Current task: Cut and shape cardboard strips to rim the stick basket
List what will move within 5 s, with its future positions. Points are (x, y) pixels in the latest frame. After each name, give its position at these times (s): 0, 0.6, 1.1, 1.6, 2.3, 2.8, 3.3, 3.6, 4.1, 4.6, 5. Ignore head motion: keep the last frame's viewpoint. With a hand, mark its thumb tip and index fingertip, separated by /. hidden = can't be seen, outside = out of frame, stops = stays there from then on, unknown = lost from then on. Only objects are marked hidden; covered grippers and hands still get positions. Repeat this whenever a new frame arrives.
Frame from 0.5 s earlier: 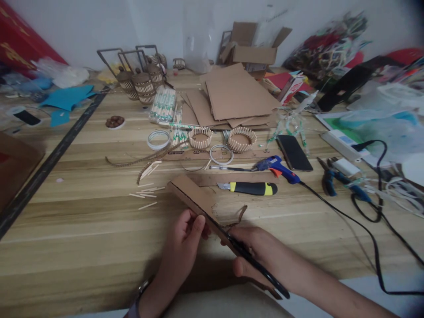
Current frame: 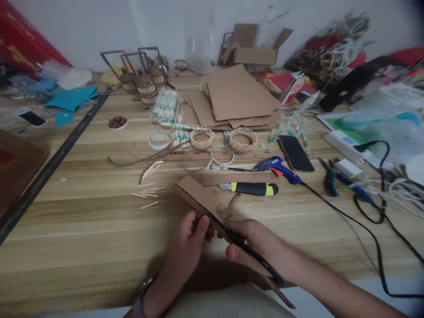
black scissors: (245, 247) (243, 245) (261, 265) (307, 208) (243, 214) (242, 217) (248, 243) (247, 241) (245, 240) (245, 243) (246, 245)
small cardboard piece: (200, 199) (200, 196) (200, 216) (200, 204) (199, 189) (208, 201) (190, 184) (191, 189) (193, 191) stops
long cardboard strip: hidden hidden hidden hidden (221, 143) (205, 142) (183, 145) (187, 147) (190, 146) stops
left hand: (211, 213)/(210, 227) (212, 214)/(209, 228) (188, 213)/(181, 226) unknown
right hand: (221, 258)/(220, 248) (219, 250)/(224, 249) (237, 290)/(253, 262) (286, 219)/(282, 198) (225, 210)/(224, 194) (230, 214)/(221, 200) (251, 247)/(220, 239) (244, 241)/(217, 233) (233, 238)/(217, 232) (231, 240)/(221, 237) (230, 245)/(224, 239)

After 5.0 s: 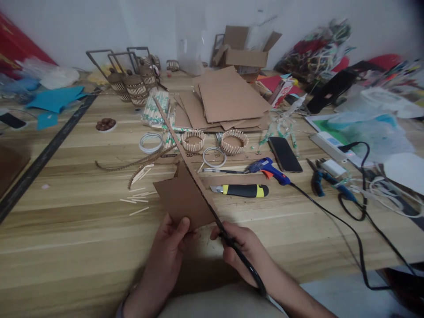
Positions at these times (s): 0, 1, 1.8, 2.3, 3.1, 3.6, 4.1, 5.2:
black scissors: (236, 250) (236, 247) (232, 247) (231, 243) (249, 238) (247, 235) (241, 249) (221, 242)
small cardboard piece: (184, 199) (187, 204) (187, 210) (192, 213) (191, 226) (185, 234) (174, 237) (163, 178)
long cardboard strip: (180, 148) (184, 149) (194, 152) (199, 156) (214, 175) stops
thin cardboard scrap: hidden hidden hidden hidden (199, 195) (199, 195) (199, 195) (307, 245)
left hand: (192, 218)/(186, 213) (192, 221)/(186, 217) (192, 228)/(187, 229) (194, 230)/(191, 228) (185, 239)/(182, 233) (172, 243)/(173, 226) (162, 240)/(161, 226) (172, 198)/(151, 181)
right hand: (218, 251)/(214, 244) (225, 246)/(212, 241) (219, 244)/(215, 205) (217, 241)/(214, 207) (240, 241)/(223, 225) (232, 243)/(220, 234) (220, 258)/(230, 253) (302, 248)/(297, 257)

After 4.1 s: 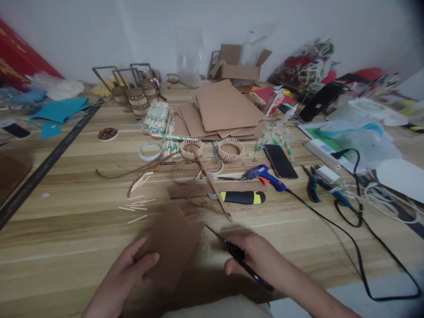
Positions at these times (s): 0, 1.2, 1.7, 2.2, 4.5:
black scissors: (238, 256) (219, 250) (219, 250) (224, 253) (155, 237)
small cardboard piece: (172, 246) (162, 185) (168, 190) stops
long cardboard strip: (211, 183) (211, 183) (211, 183) (211, 183) (182, 188)
thin cardboard scrap: (197, 205) (293, 247) (308, 310) hidden hidden
left hand: (160, 248)/(159, 234) (171, 205)/(150, 189) unknown
right hand: (218, 267)/(229, 262) (297, 254)/(294, 264) (296, 301)/(297, 306) (278, 295)/(281, 296) (219, 224)/(210, 224)

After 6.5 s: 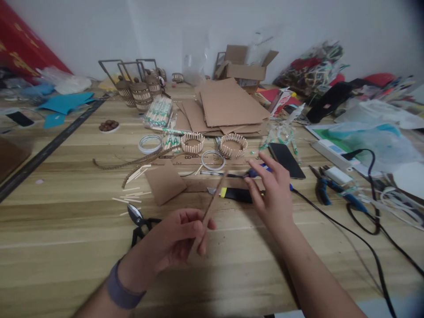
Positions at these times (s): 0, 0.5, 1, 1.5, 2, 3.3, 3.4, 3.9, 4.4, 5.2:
long cardboard strip: (209, 212) (188, 192) (181, 185) (178, 183) (204, 182) (213, 191) (213, 190) (215, 191) (213, 186) (214, 188)
right hand: (249, 179)/(244, 166) (215, 227)/(208, 230) (216, 224)/(209, 227) (218, 222)/(212, 226) (222, 220)/(219, 226) (216, 224)/(211, 227) (219, 223)/(212, 226) (227, 217)/(221, 220) (217, 218)/(214, 221) (218, 217)/(215, 221)

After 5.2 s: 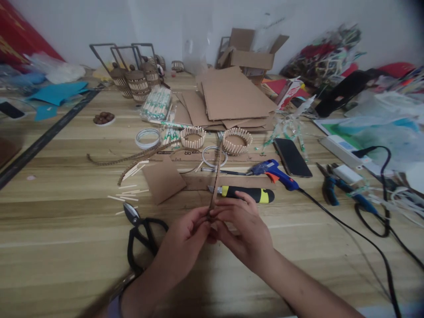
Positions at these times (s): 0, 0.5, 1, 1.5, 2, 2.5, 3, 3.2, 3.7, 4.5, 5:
long cardboard strip: (215, 187) (214, 187) (212, 189) (212, 192) (212, 195) (209, 198) (215, 204) (210, 204) (211, 208) (210, 209) (207, 208)

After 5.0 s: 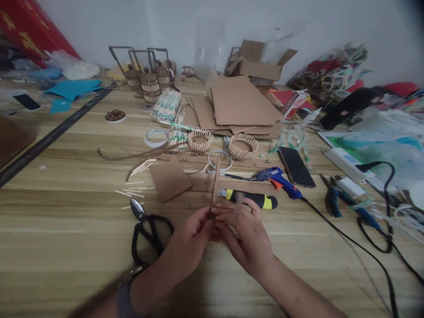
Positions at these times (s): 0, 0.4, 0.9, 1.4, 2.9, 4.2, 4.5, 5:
long cardboard strip: (213, 208) (218, 212) (214, 211) (216, 211) (218, 211) (223, 211) (227, 213) (235, 209)
left hand: (225, 217)/(231, 216) (227, 222)/(234, 218) (224, 219)/(231, 216) (224, 220)/(232, 217) (225, 223)/(233, 220) (228, 226)/(235, 222) (226, 220)/(231, 219) (228, 226)/(234, 221)
right hand: (223, 221)/(215, 223) (231, 215)/(224, 217) (224, 220)/(218, 218) (226, 221)/(221, 223) (229, 219)/(222, 221) (235, 216)/(227, 218) (226, 221)/(220, 220) (234, 215)/(228, 215)

